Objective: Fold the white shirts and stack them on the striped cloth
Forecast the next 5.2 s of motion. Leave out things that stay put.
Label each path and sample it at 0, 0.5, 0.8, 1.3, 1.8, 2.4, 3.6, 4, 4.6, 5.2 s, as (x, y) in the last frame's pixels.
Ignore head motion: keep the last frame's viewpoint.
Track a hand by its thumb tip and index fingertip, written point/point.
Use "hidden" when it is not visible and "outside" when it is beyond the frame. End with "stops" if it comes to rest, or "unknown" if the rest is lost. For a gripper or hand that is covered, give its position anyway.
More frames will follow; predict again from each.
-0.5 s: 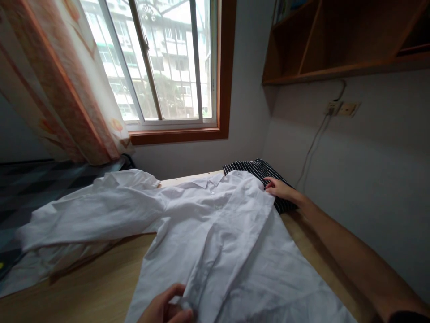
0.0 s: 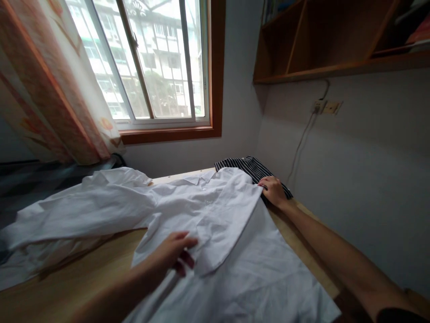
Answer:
white long-sleeved dress shirt: (215, 242) (217, 239) (215, 241) (208, 237) (209, 236) (211, 236) (206, 246) (211, 244) (210, 246) (205, 251)
left hand: (206, 232)/(202, 237) (208, 246)/(200, 251) (210, 257)/(200, 267) (206, 271)/(199, 282) (216, 282)/(222, 246) (223, 301)/(229, 254) (60, 192)/(58, 206) unknown
right hand: (261, 186)/(257, 186) (270, 184)/(268, 183) (275, 181)/(268, 176) (236, 187)/(237, 178) (226, 188)/(228, 175) (240, 182)/(243, 173) (235, 195)/(237, 185) (235, 195)/(237, 185) (235, 194)/(237, 185) (223, 244)/(226, 209)

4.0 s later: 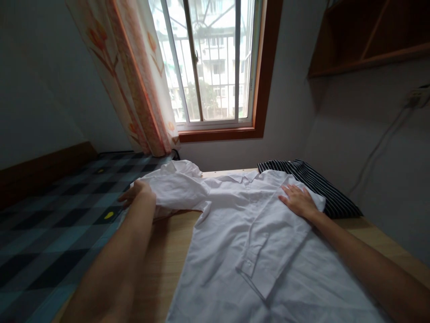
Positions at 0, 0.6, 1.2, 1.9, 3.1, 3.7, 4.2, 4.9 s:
white long-sleeved dress shirt: (250, 238) (250, 240) (252, 241) (254, 234) (253, 239) (254, 239) (256, 242) (259, 246)
right hand: (280, 196)/(282, 187) (280, 196)/(282, 187) (272, 239)/(273, 207) (330, 289)/(312, 285) unknown

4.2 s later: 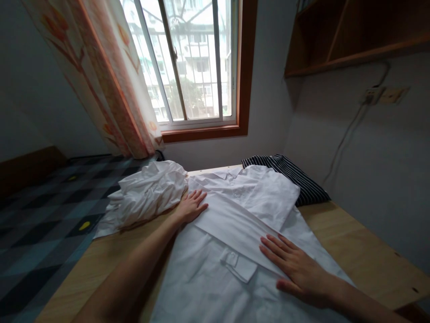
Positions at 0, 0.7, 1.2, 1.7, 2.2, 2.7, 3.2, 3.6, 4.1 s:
left hand: (207, 204)/(206, 194) (184, 211)/(186, 199) (179, 206)/(180, 207) (178, 203)/(178, 204) (181, 205)/(182, 204) (175, 210)/(177, 209) (185, 212)/(188, 208) (208, 215)/(205, 201) (208, 215)/(205, 200)
right hand: (276, 286)/(260, 249) (213, 283)/(204, 258) (235, 206)/(235, 198) (235, 203)/(234, 197) (199, 178)/(198, 172) (192, 176)/(191, 177) (202, 178)/(202, 171) (230, 230)/(228, 211) (240, 248)/(234, 223)

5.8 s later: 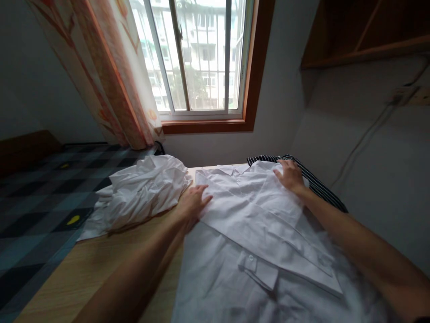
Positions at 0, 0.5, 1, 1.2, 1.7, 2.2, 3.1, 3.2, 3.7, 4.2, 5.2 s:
left hand: (210, 196)/(209, 186) (199, 173)/(198, 176) (203, 168)/(203, 170) (199, 181)/(204, 175) (185, 207)/(185, 207) (174, 216)/(173, 213) (215, 195)/(207, 184) (216, 194)/(206, 181) (211, 189)/(203, 179) (196, 192)/(191, 189) (197, 187)/(199, 179)
right hand: (275, 170)/(278, 161) (260, 217)/(257, 204) (264, 220)/(257, 211) (268, 216)/(261, 211) (270, 217)/(262, 212) (270, 217)/(262, 213) (265, 223)/(259, 208) (258, 235)/(252, 214) (273, 269)/(260, 235) outside outside

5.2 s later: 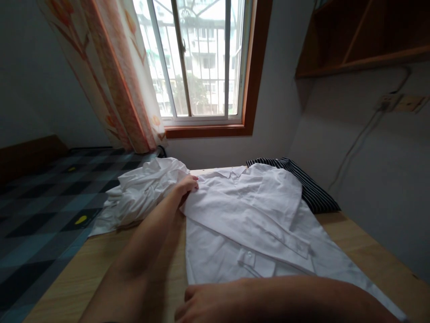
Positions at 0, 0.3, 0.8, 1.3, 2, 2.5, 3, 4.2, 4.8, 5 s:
white long-sleeved dress shirt: (247, 233) (254, 232) (265, 232) (269, 230) (247, 238) (245, 237) (245, 233) (244, 224) stops
left hand: (199, 187)/(201, 180) (202, 180)/(204, 172) (228, 177)/(228, 171) (233, 177)/(229, 174) (226, 212)/(226, 195) (210, 203)/(215, 195) (211, 202)/(215, 194) (220, 185)/(217, 180) (212, 179)/(211, 173) (210, 179)/(211, 174)

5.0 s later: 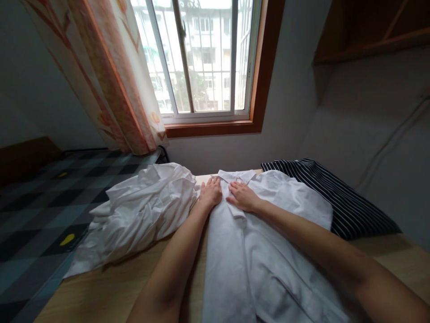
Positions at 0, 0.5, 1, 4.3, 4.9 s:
white long-sleeved dress shirt: (264, 245) (267, 254) (265, 253) (245, 244) (248, 241)
left hand: (220, 186)/(221, 179) (230, 187)/(221, 177) (235, 184)/(233, 178) (253, 199)/(256, 190) (244, 172)/(243, 174)
right hand: (227, 198)/(227, 190) outside/(209, 318) (316, 293)/(290, 257) (256, 182)/(256, 176) (261, 182)/(263, 175)

